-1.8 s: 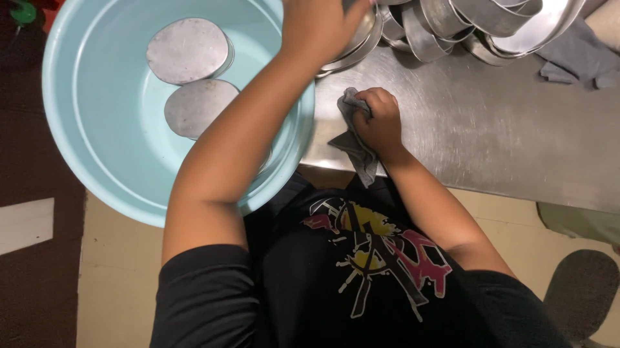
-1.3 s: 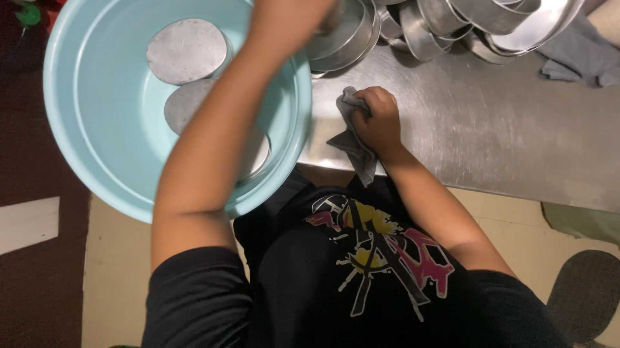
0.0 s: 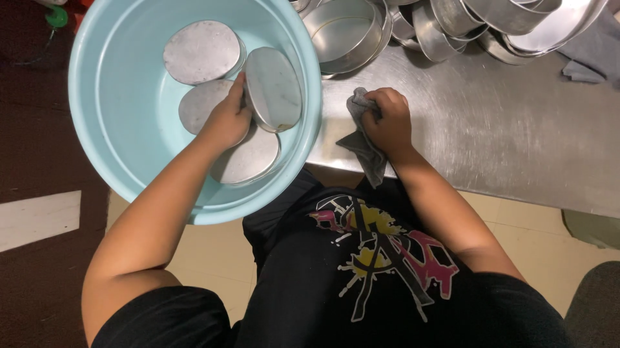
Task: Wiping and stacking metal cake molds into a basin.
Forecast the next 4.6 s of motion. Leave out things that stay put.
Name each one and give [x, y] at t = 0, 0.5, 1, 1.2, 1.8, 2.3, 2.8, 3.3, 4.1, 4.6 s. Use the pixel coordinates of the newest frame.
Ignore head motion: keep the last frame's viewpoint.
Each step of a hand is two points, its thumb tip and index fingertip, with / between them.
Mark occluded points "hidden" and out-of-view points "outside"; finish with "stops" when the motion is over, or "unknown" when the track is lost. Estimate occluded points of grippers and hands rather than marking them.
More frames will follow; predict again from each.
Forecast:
oval metal cake mold: [201, 104] [201, 104] [202, 108] [208, 109] [206, 110] [211, 108] [213, 109] [214, 110] [216, 112] [219, 113]
left hand: [246, 108]/[238, 70] [245, 113]/[239, 70] [250, 117]/[237, 84] [271, 145]/[246, 114] [263, 127]/[220, 87] [270, 130]/[229, 91] [272, 133]/[232, 93] [272, 133]/[232, 93] [271, 136]/[234, 96] [241, 96]/[200, 57]

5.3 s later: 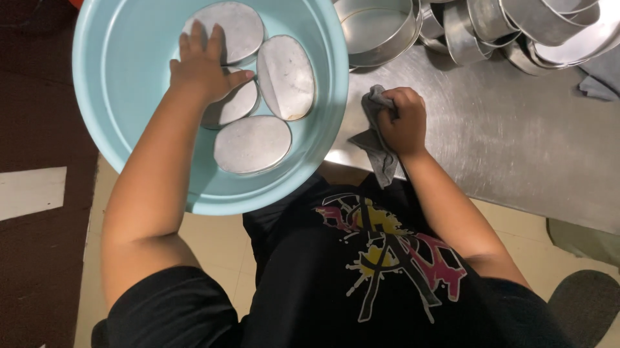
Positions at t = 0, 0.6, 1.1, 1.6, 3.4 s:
left hand: [252, 79]/[213, 28] [257, 86]/[221, 33] [192, 54]/[170, 75] [218, 77]/[192, 102] unknown
right hand: [385, 110]/[385, 97] [386, 113]/[386, 99] [389, 112]/[387, 98] [389, 113]/[386, 100] [469, 86]/[471, 81]

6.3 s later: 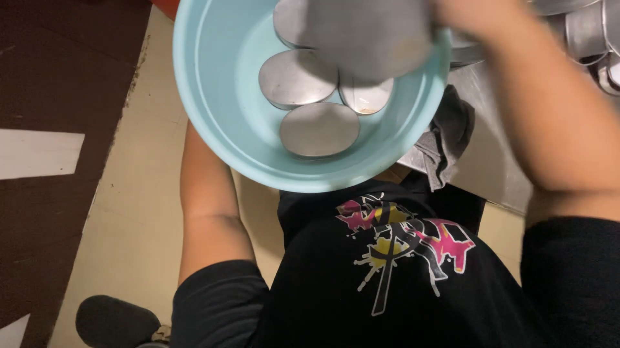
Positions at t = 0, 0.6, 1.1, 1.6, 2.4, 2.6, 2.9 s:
oval metal mold with yellow stain: hidden [289, 51] [259, 84] [262, 84] [286, 89] stops

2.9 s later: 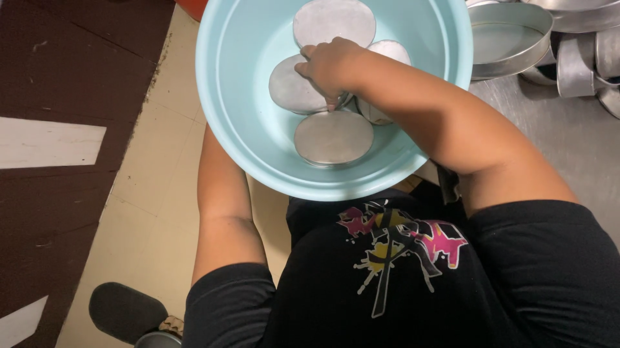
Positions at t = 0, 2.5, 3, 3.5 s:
oval metal cake mold: hidden [365, 36] [334, 32] [310, 30]
right hand: [338, 109]/[302, 70] outside unknown

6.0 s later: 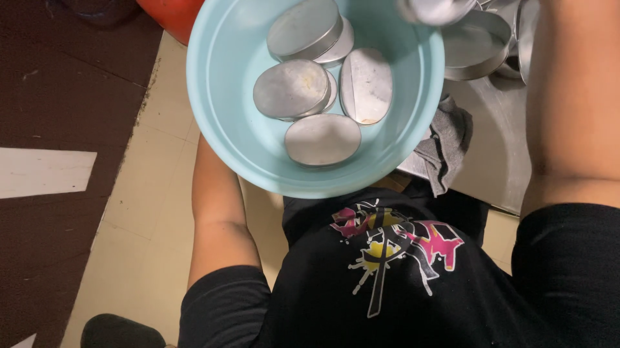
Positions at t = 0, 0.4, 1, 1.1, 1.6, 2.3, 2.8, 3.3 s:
oval mold with small round tin nested inside: hidden [372, 48] [348, 69] [348, 67] [351, 57] [355, 52] stops

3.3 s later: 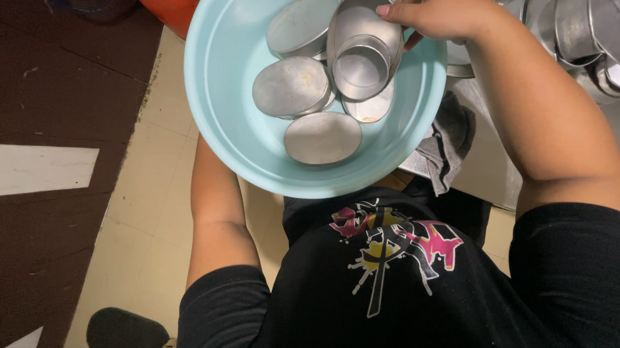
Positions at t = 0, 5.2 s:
oval mold with small round tin nested inside: [364, 46] [382, 62]
right hand: [381, 9]/[377, 23] [400, 40]/[414, 33]

